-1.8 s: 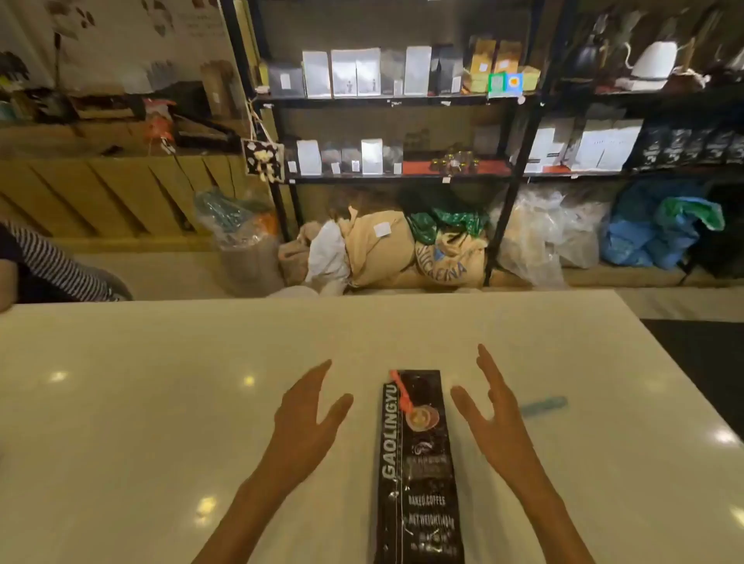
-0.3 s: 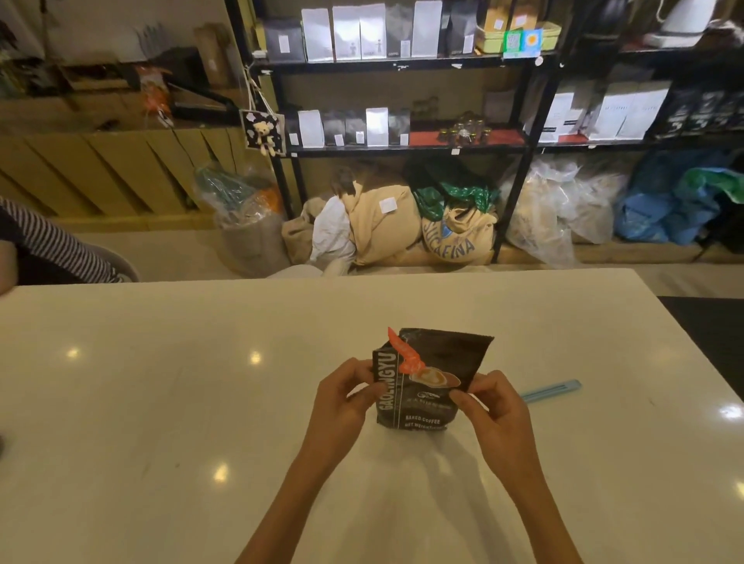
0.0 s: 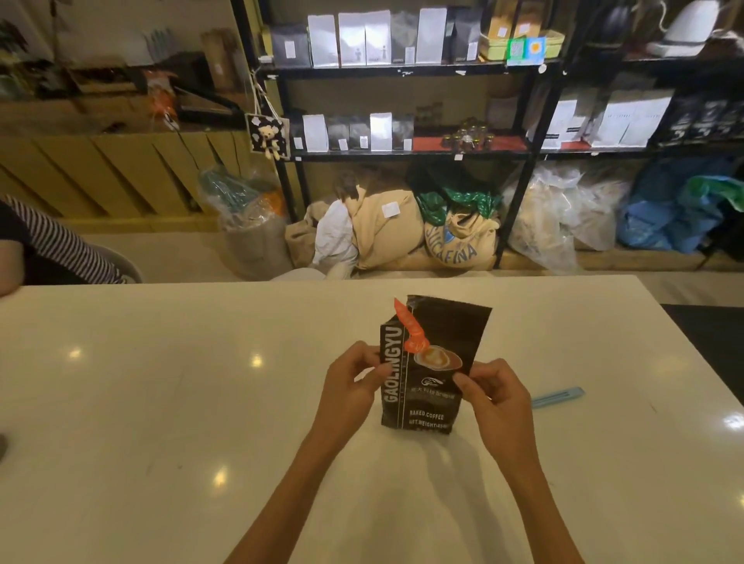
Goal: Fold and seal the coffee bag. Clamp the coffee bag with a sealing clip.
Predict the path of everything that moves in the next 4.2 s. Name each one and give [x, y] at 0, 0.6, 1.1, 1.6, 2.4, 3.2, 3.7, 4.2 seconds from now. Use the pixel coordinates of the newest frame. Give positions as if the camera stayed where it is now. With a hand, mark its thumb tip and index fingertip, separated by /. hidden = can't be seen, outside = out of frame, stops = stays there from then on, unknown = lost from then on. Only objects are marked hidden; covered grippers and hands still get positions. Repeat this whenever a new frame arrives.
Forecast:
dark brown Gaolingyu coffee bag: [427, 381] [419, 357] [416, 378] [411, 402] [419, 404] [411, 410] stops
light blue sealing clip: [549, 400] [549, 400] [549, 400] [549, 400] [452, 372] [457, 379] [433, 369] [412, 364]
left hand: [383, 369]/[372, 377] [396, 335]/[399, 303] [397, 340]/[404, 335] [389, 350]/[394, 351] [401, 354]/[416, 365] [396, 361]/[406, 372] [402, 376]/[378, 339] [404, 373]/[368, 336]
right hand: [458, 377]/[466, 380] [449, 333]/[449, 308] [451, 336]/[448, 338] [446, 346]/[429, 369] [475, 376]/[455, 366] [477, 393]/[470, 385] [449, 373]/[454, 357] [423, 367]/[434, 342]

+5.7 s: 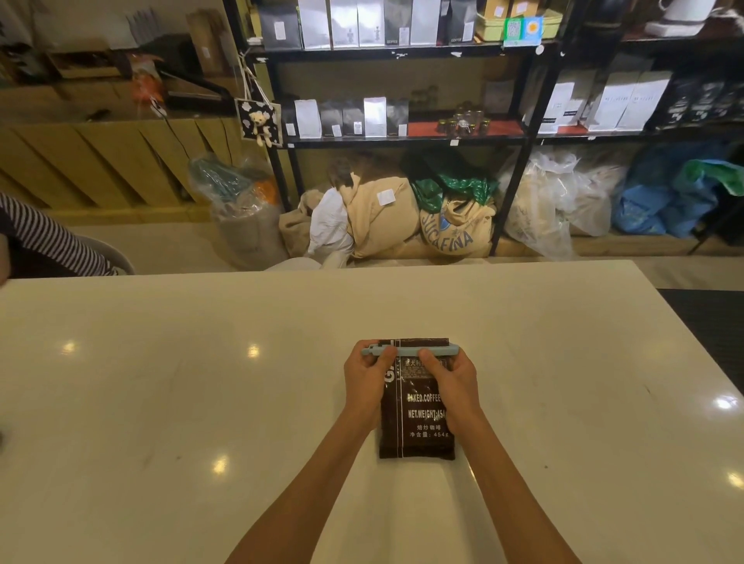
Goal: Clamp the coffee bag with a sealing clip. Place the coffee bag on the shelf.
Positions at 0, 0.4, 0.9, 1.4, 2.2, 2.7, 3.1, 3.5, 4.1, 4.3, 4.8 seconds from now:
dark brown Gaolingyu coffee bag: [416, 399] [417, 399] [416, 398] [407, 389] [633, 480] outside outside outside outside [739, 150] [589, 106]
light blue sealing clip: [409, 350] [410, 351] [410, 350] [401, 343] [667, 416] outside outside outside outside [719, 123] [571, 87]
left hand: [394, 350]/[387, 351] [394, 348]/[386, 351] [393, 349]/[386, 347] [391, 357]/[391, 357] [607, 438]/[614, 446] outside outside outside outside [715, 144]/[709, 151] [574, 100]/[569, 106]
right hand: [420, 351]/[428, 349] [421, 351]/[429, 348] [419, 350]/[428, 348] [403, 356]/[420, 348] [691, 488]/[665, 477] unknown

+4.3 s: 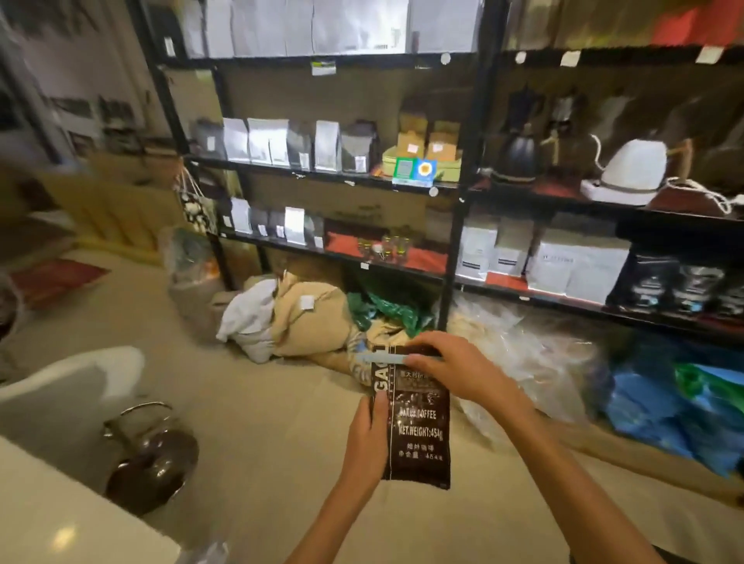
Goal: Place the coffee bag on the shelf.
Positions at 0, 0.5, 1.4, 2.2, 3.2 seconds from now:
dark brown Gaolingyu coffee bag: [413, 417] [379, 272] [335, 214] [330, 224] [330, 224]
light blue sealing clip: [403, 359] [368, 245] [335, 205] [332, 219] [332, 219]
left hand: [384, 392]/[396, 397] [361, 260]/[367, 266] [333, 219]/[333, 218] [317, 218]/[323, 218] [319, 219]/[323, 213]
right hand: [404, 357]/[401, 348] [374, 237]/[372, 240] [334, 201]/[337, 198] [332, 222]/[335, 217] [338, 212]/[349, 209]

